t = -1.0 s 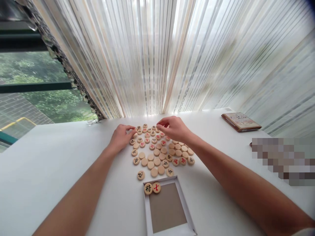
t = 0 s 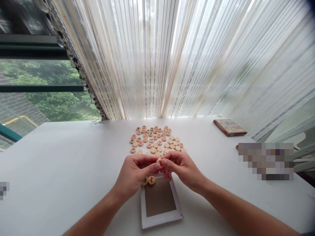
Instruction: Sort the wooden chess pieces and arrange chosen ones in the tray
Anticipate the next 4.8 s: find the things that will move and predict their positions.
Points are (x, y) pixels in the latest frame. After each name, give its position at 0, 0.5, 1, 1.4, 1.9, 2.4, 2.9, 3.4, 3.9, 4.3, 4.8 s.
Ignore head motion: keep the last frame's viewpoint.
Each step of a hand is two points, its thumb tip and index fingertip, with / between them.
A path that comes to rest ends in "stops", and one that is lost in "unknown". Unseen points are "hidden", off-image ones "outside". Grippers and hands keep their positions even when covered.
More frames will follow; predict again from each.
round wooden chess piece with red character: (159, 162) (162, 166) (163, 167) (162, 166) (161, 166) (160, 165) (160, 166) (161, 168) (165, 169) (163, 169) (160, 167)
left hand: (163, 165)/(163, 160) (159, 169)/(163, 163) (161, 170)/(165, 164) (160, 168)/(164, 161) (161, 168)/(163, 166) (160, 170)/(161, 159) (164, 179)/(171, 169) (160, 172)/(163, 163) (160, 173)/(169, 163) (162, 176)/(166, 164) (156, 170)/(160, 164)
right hand: (160, 161)/(160, 167) (160, 174)/(161, 168) (161, 172)/(160, 169) (163, 166)/(159, 166) (161, 168)/(157, 164) (161, 169)/(156, 160) (161, 181)/(166, 173) (162, 169)/(160, 168) (160, 180)/(164, 172) (161, 173)/(161, 171) (163, 171)/(159, 164)

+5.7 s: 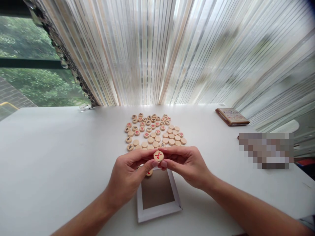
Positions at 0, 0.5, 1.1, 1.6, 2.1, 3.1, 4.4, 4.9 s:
round wooden chess piece with red character: (158, 156) (159, 158) (159, 158) (163, 163) (161, 161) (161, 162) (157, 167) (149, 172)
left hand: (158, 161)/(160, 150) (157, 162)/(163, 152) (160, 165)/(162, 151) (162, 168)/(169, 156) (161, 168)/(164, 154) (161, 168)/(164, 158) (143, 157)/(150, 153) (142, 150)/(147, 149)
right hand: (162, 167)/(158, 151) (160, 167)/(160, 156) (162, 159)/(162, 166) (156, 172)/(164, 169) (161, 163)/(160, 166) (158, 171)/(159, 168) (158, 171)/(154, 165) (151, 174)/(147, 171)

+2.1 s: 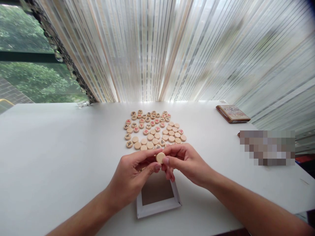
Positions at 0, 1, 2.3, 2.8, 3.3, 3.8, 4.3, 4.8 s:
round wooden chess piece with red character: (161, 158) (161, 159) (156, 164) (148, 169) stops
left hand: (160, 165)/(164, 151) (160, 165)/(164, 155) (142, 154)/(150, 150) (141, 147)/(146, 146) (142, 148)/(147, 147) (134, 141)/(139, 141) (126, 134)/(129, 139) (126, 134)/(129, 137)
right hand: (161, 160)/(160, 163) (158, 168)/(159, 165) (157, 168)/(154, 162) (150, 171)/(147, 168) (150, 172)/(145, 168) (161, 156)/(160, 154) (170, 137)/(173, 147) (168, 135)/(173, 147)

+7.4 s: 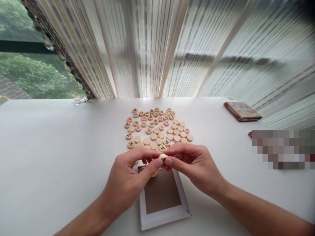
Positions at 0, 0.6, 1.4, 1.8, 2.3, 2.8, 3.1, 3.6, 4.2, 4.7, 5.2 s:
round wooden chess piece with black character: (163, 158) (163, 160) (163, 155) (164, 157) (170, 160) (166, 160) (165, 158) (164, 156) (164, 155) (164, 158) (165, 160)
left hand: (161, 160)/(164, 156) (163, 162)/(166, 157) (163, 157)/(164, 147) (164, 163)/(166, 149) (162, 167)/(175, 157) (162, 166)/(168, 154) (160, 164)/(167, 153) (157, 159)/(163, 150) (159, 159)/(164, 150) (164, 166)/(165, 151) (163, 170)/(171, 157)
right hand: (165, 164)/(165, 155) (164, 163)/(166, 157) (165, 155)/(160, 147) (164, 168)/(162, 153) (163, 172)/(166, 163) (165, 166)/(158, 162) (165, 164)/(157, 155) (165, 167)/(163, 147) (163, 169)/(160, 149) (164, 162)/(162, 164) (161, 168)/(167, 171)

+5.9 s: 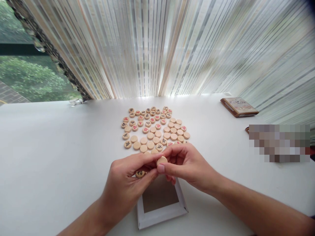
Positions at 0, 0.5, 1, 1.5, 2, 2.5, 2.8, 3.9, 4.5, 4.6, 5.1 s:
round wooden chess piece with black character: (162, 163) (160, 163) (156, 155) (159, 159) (161, 171) (158, 170) stops
left hand: (159, 168)/(165, 156) (160, 169)/(165, 156) (152, 161)/(155, 155) (152, 164)/(161, 166) (141, 154)/(150, 152) (142, 153)/(151, 154) (143, 154)/(150, 155) (126, 136)/(130, 140) (128, 138)/(132, 143) stops
right hand: (157, 177)/(159, 167) (159, 171)/(155, 166) (157, 161)/(151, 156) (157, 174)/(156, 160) (164, 173)/(163, 171) (162, 171)/(161, 173) (161, 170)/(159, 171) (165, 144)/(167, 151) (145, 113)/(146, 113) (141, 113)/(143, 110) (137, 111)/(138, 107)

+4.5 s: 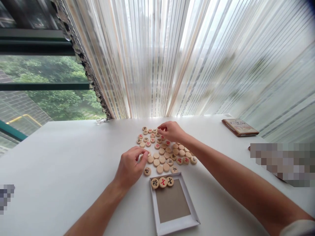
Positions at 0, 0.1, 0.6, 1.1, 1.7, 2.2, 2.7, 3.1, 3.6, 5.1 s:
round wooden chess piece with black character: (155, 130) (155, 130) (155, 131) (169, 158) (173, 168) stops
left hand: (147, 152)/(149, 156) (147, 152)/(149, 156) (147, 153)/(150, 158) (160, 160)/(161, 161) (170, 172)/(174, 168) (171, 172)/(176, 168) (173, 171)/(177, 168) (173, 169)/(174, 162) (175, 171)/(175, 161) (173, 173)/(176, 163)
right hand: (158, 131)/(158, 131) (154, 131)/(155, 128) (150, 129)/(151, 125) (171, 158)/(168, 154) (176, 171)/(174, 164) (174, 174)/(175, 167) (175, 173)/(176, 168) (176, 169)/(171, 164) (175, 166)/(169, 162) (174, 177)/(171, 168)

